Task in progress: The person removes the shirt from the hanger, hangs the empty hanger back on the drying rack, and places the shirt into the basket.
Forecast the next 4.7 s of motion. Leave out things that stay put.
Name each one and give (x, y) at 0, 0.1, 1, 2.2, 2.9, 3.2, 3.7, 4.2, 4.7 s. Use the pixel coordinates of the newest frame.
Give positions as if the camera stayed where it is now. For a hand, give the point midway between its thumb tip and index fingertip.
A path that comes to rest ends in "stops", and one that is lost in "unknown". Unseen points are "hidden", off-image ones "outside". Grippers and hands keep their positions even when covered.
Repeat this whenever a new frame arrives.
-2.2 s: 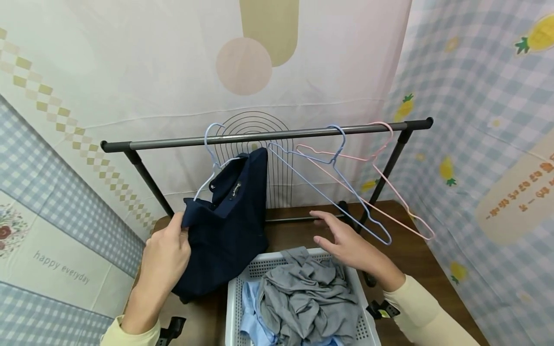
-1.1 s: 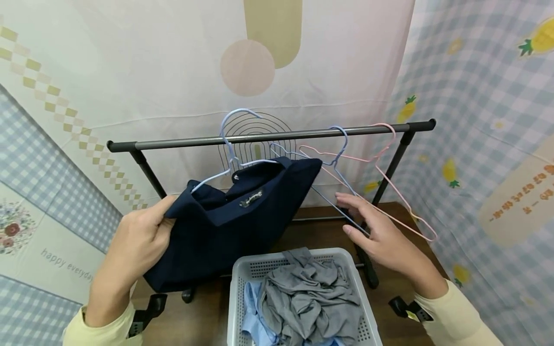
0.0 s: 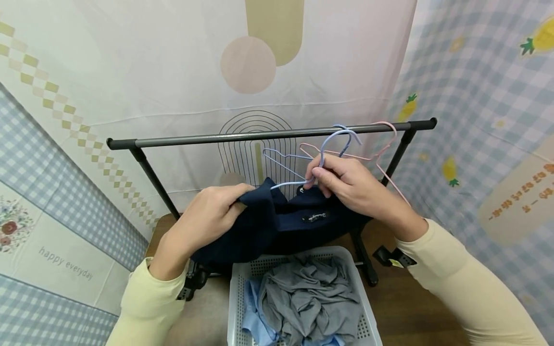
navy polo shirt: (273, 225) (275, 224) (294, 226) (305, 229) (309, 232) (308, 235) (308, 237) (305, 240) (307, 242)
light blue wire hanger: (310, 195) (313, 193) (331, 195) (354, 201) (359, 203) (360, 205) (357, 206) stops
left hand: (252, 197) (255, 194) (276, 190) (255, 195) (250, 210) (253, 214) (248, 211) (260, 201) (276, 210)
right hand: (312, 175) (315, 173) (334, 173) (364, 179) (375, 183) (379, 186) (377, 190) (370, 189) (372, 190)

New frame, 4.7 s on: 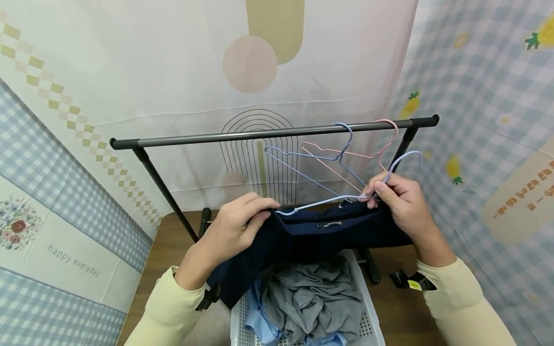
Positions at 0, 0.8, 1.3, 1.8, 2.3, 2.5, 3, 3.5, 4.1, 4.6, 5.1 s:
navy polo shirt: (307, 240) (310, 239) (305, 236) (304, 228) (296, 252) stops
light blue wire hanger: (356, 207) (363, 185) (339, 188) (323, 177) (310, 180) (302, 185) (300, 188) (304, 191) (298, 191) (288, 191) (282, 195)
left hand: (276, 208) (262, 211) (261, 196) (245, 183) (236, 174) (261, 180) (280, 182) (262, 194) (252, 199) (240, 204) (233, 207)
right hand: (373, 189) (394, 178) (371, 168) (339, 157) (318, 161) (310, 169) (305, 173) (310, 176) (323, 177) (363, 191) (354, 198)

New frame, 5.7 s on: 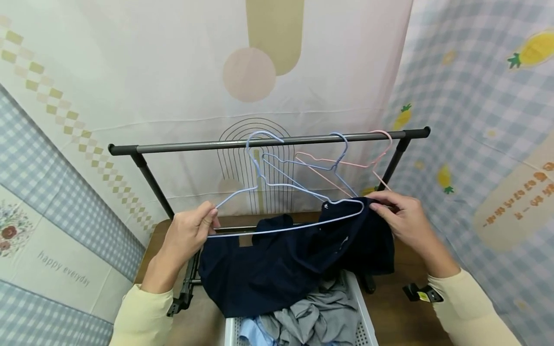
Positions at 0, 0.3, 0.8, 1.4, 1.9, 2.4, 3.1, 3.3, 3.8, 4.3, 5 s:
navy polo shirt: (293, 261) (293, 263) (286, 269) (287, 269) (288, 270) (287, 270) (292, 265) (295, 263) (303, 251) (311, 232) (316, 219)
light blue wire hanger: (263, 201) (252, 196) (247, 197) (213, 190) (193, 190) stops
left hand: (220, 215) (211, 215) (208, 217) (171, 225) (163, 227) (169, 227) (267, 244) (285, 256) (287, 250) (295, 206) (317, 185)
right hand: (370, 202) (369, 216) (343, 243) (341, 246) (343, 245) (344, 243) (350, 231) (355, 222) (362, 204) (356, 184) (331, 174)

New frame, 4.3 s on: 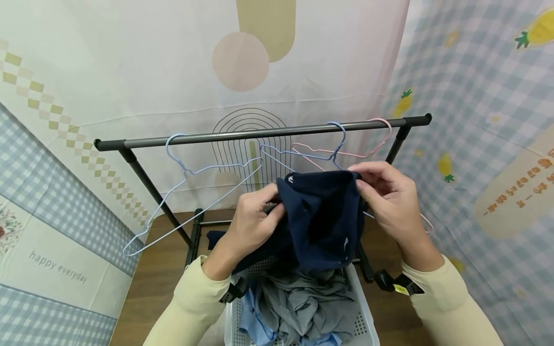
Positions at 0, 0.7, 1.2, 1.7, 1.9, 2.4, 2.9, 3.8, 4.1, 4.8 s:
navy polo shirt: (307, 228) (312, 214) (325, 229) (310, 230) (307, 262) (302, 278) (296, 278) (289, 290) (285, 291) (287, 297)
left hand: (291, 201) (313, 179) (324, 203) (287, 203) (283, 224) (277, 247) (281, 309) (280, 314) (274, 309) (266, 251)
right hand: (354, 176) (327, 167) unknown

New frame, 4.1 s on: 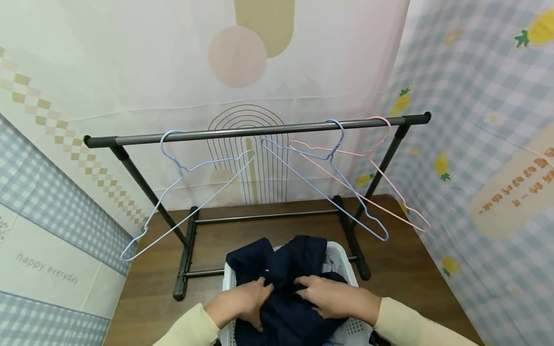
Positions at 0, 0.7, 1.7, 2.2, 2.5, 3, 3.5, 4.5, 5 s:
navy polo shirt: (282, 290) (284, 296) (292, 298) (292, 299) (291, 300) (291, 305) stops
left hand: (271, 308) (263, 250) (289, 308) (287, 309) (284, 306) (284, 297) (291, 298) (290, 298) (288, 292)
right hand: (302, 302) (303, 303) (304, 260) (299, 247) (307, 267) (310, 287) (304, 260) (291, 234) (318, 252)

